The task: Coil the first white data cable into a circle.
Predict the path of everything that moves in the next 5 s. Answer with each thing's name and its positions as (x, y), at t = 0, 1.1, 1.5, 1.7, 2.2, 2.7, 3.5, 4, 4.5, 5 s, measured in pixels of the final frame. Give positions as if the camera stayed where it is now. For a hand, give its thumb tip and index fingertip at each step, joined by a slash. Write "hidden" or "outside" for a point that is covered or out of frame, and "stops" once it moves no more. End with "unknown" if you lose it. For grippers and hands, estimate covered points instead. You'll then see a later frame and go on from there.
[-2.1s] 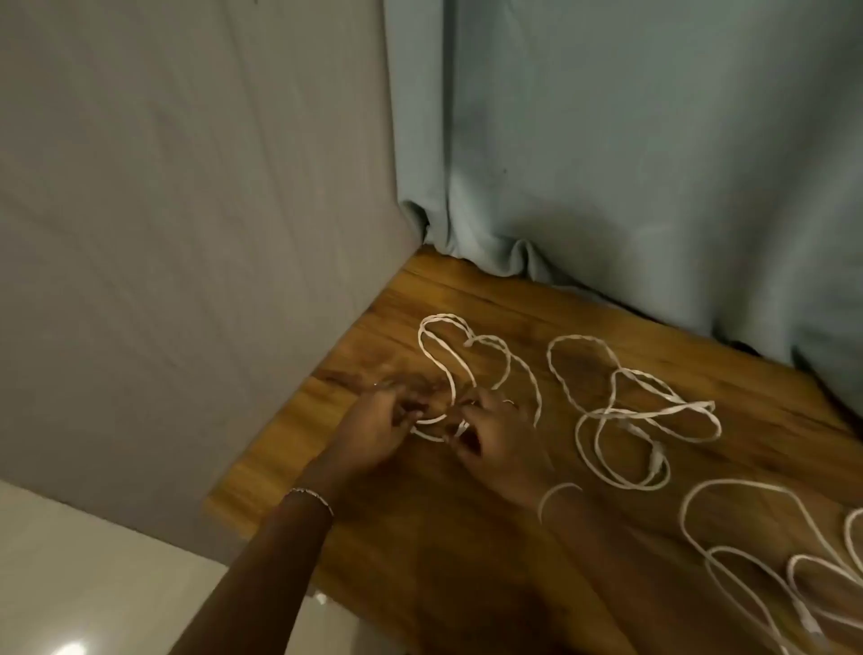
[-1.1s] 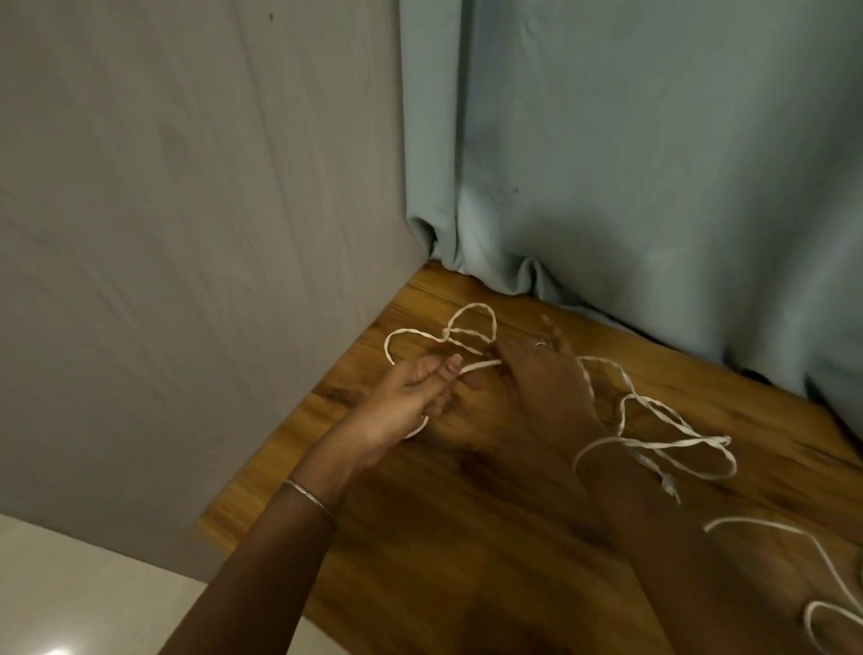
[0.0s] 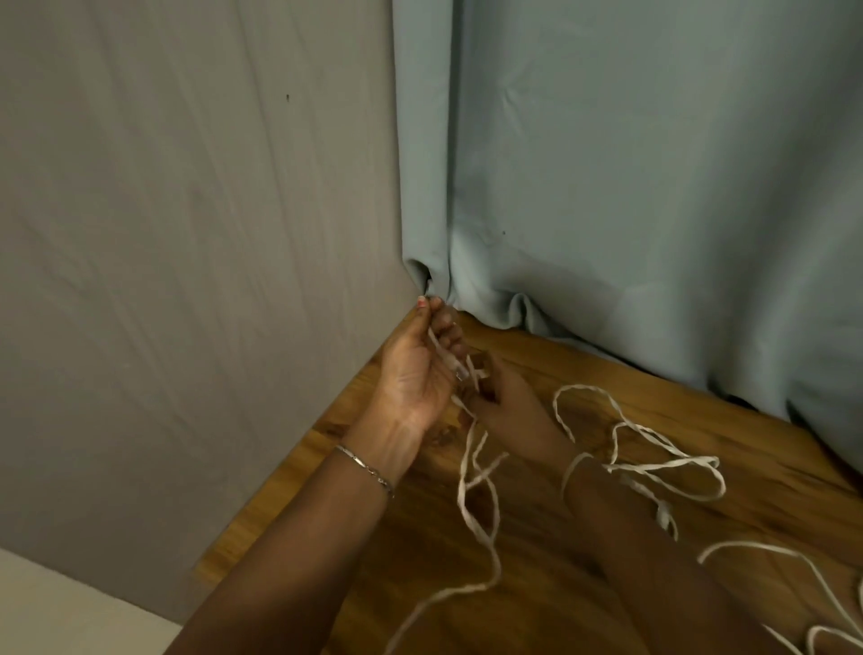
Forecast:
white twisted data cable: (469, 439) (457, 474) (466, 410) (469, 383) (458, 379) (465, 394) (469, 399) (475, 398) (473, 397) (512, 434)
left hand: (429, 300)/(444, 305) (436, 348)/(452, 370) (448, 322)/(489, 346) (453, 322)/(491, 334) (464, 329)/(490, 336) (476, 348)/(491, 365) (473, 360)/(497, 390) (467, 355)/(493, 382) (470, 352)/(495, 371) (523, 404)/(540, 431)
right hand: (454, 382)/(451, 377) (468, 321)/(485, 356) (490, 351)/(476, 363) (475, 406)/(463, 404) (466, 413)/(475, 428) (480, 394)/(475, 407) (477, 363)/(487, 376) (498, 399)/(482, 378) (460, 464)/(453, 466) (539, 402)/(542, 409)

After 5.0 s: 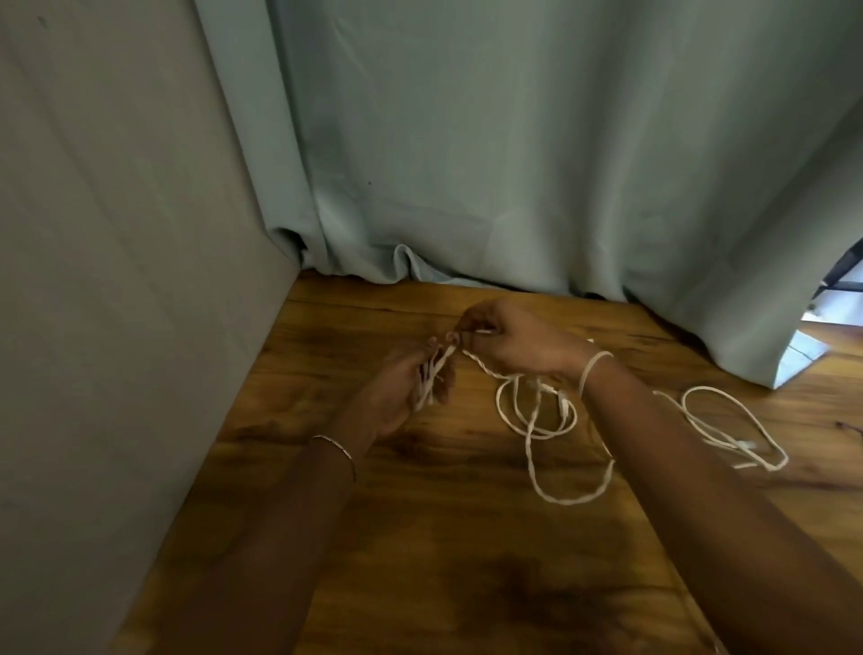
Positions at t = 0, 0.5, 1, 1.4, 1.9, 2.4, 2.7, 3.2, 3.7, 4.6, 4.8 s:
white twisted data cable: (433, 374) (433, 380) (434, 395) (437, 405) (460, 378) (449, 395) (437, 366) (411, 387) (453, 391) (413, 376) (406, 373)
left hand: (435, 344)/(456, 363) (423, 351)/(460, 363) (424, 361)/(451, 364) (434, 367)/(455, 376) (453, 339)/(479, 370) (445, 353)/(456, 403) (410, 331)/(443, 370) (395, 330)/(418, 345) (446, 355)/(472, 394) (400, 329)/(422, 348) (420, 336)/(431, 360)
right hand: (450, 336)/(454, 343) (458, 380)/(439, 366) (420, 442)/(420, 426) (447, 451)/(460, 434) (472, 354)/(470, 350) (462, 346)/(455, 359) (450, 364)/(436, 372) (429, 439)/(437, 464) (462, 365)/(472, 375) (440, 437)/(437, 447) (432, 435)/(447, 449)

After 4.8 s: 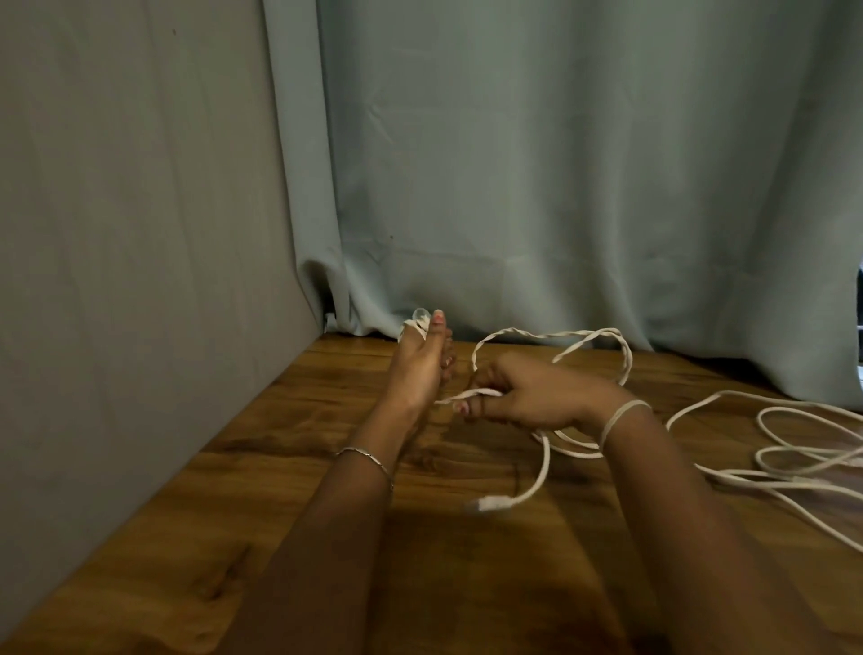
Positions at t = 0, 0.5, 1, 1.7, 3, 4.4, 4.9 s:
white twisted data cable: (422, 338) (477, 366) (467, 353) (403, 347) (423, 337) (462, 370) (480, 380)
left hand: (437, 310)/(450, 338) (462, 309)/(501, 382) (442, 297)/(468, 340) (375, 304)/(401, 318) (433, 317)/(447, 336) (424, 291)/(464, 355) (497, 392)/(511, 369)
right hand: (454, 407)/(473, 419) (482, 316)/(494, 332) (496, 343)/(480, 352) (431, 381)/(429, 371) (442, 359)/(447, 357) (446, 344)/(459, 365) (486, 335)/(479, 355)

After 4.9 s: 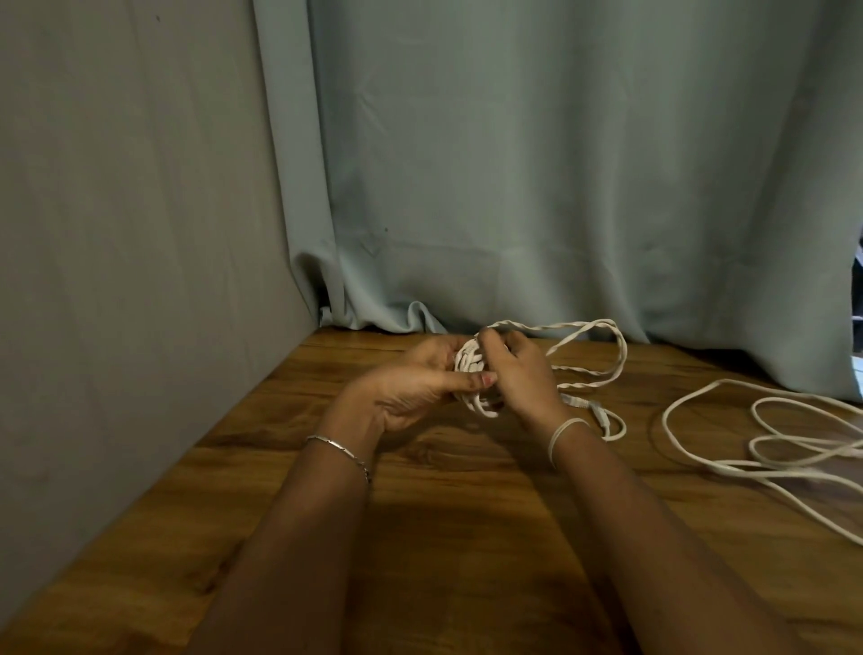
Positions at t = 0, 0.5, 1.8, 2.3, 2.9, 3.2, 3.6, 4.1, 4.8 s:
white twisted data cable: (475, 373) (483, 378) (525, 367) (622, 406) (820, 413) (838, 423) (844, 420) (841, 417) (801, 388)
left hand: (491, 385)/(506, 361) (492, 376)/(495, 350) (514, 338)/(526, 338) (607, 374)/(604, 371) (810, 381)/(775, 391) (815, 386)/(823, 406) (820, 388)/(811, 404) (826, 378)/(811, 396) (788, 358)/(777, 369)
right hand: (480, 327)/(474, 348) (486, 329)/(474, 352) (555, 344)/(529, 363) (673, 376)/(643, 391) outside outside outside outside outside

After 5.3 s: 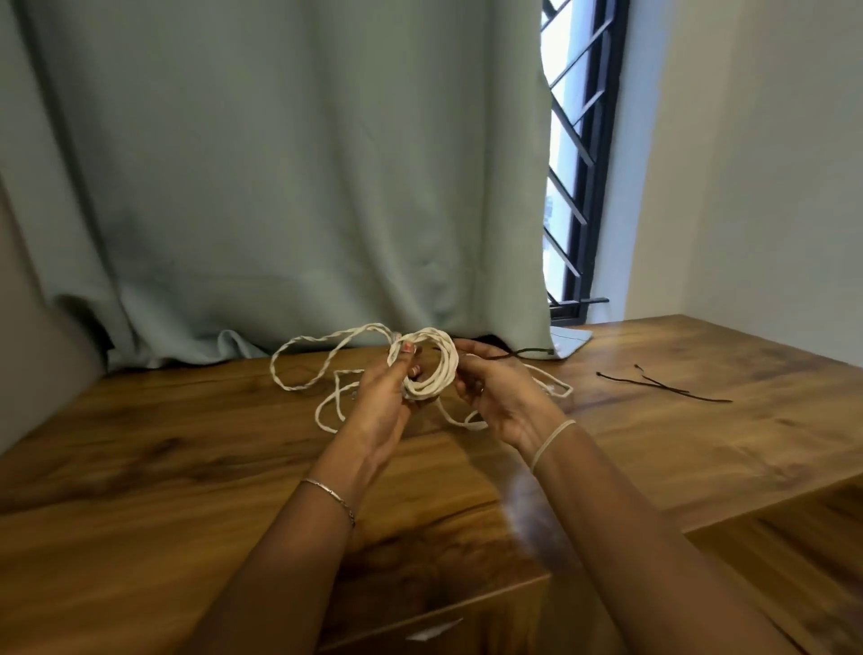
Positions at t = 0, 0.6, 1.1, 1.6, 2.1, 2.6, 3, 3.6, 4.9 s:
white twisted data cable: (426, 362) (322, 382) (340, 374) (327, 381) (330, 375) (331, 370) (328, 372) (351, 368) (334, 374)
black zip tie: (510, 354) (389, 380) (389, 362) (416, 351) (374, 370) (374, 387) (370, 392) (391, 380) (355, 368)
left hand: (412, 346)/(433, 348) (308, 362)/(326, 362) (323, 353)/(334, 353) (313, 357)/(313, 354) (320, 362)/(322, 360) (326, 362)/(330, 360) (298, 335)/(336, 333) (348, 366)/(356, 363) (337, 377)/(338, 348)
right hand: (450, 359)/(441, 347) (344, 385)/(333, 385) (359, 361)/(328, 366) (382, 349)/(371, 354) (343, 376)/(341, 373) (330, 389)/(326, 381) (311, 392)/(318, 388) (338, 367)/(340, 370) (337, 372)/(314, 372)

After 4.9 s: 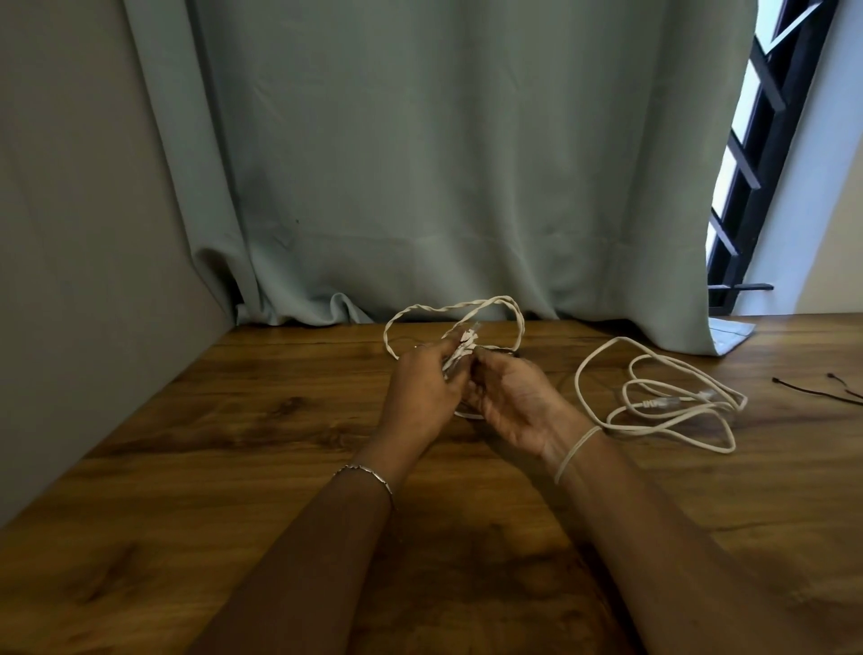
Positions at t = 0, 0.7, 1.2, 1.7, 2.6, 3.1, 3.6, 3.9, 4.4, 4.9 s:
white twisted data cable: (462, 351) (457, 357) (426, 358) (472, 376) (476, 365) (474, 368) (482, 386) (491, 398) (494, 406) (498, 411)
black zip tie: (480, 346) (465, 388) (434, 363) (486, 356) (478, 338) (474, 343) (487, 353) (492, 353) (504, 343) (514, 341)
left hand: (467, 355)/(468, 323) (454, 333)/(439, 305) (422, 339)/(432, 339) (474, 347)/(471, 337) (480, 348)/(474, 313) (481, 346)/(476, 323) (492, 357)/(499, 332) (495, 360)/(490, 344) (501, 353)/(493, 354) (510, 365)/(508, 362)
right hand: (470, 350)/(444, 347) (510, 321)/(507, 322) (443, 380)/(444, 356) (496, 323)/(500, 301) (485, 331)/(482, 321) (480, 341)/(477, 328) (489, 335)/(487, 328) (501, 330)/(499, 328) (520, 323)/(517, 317) (532, 310)/(532, 309)

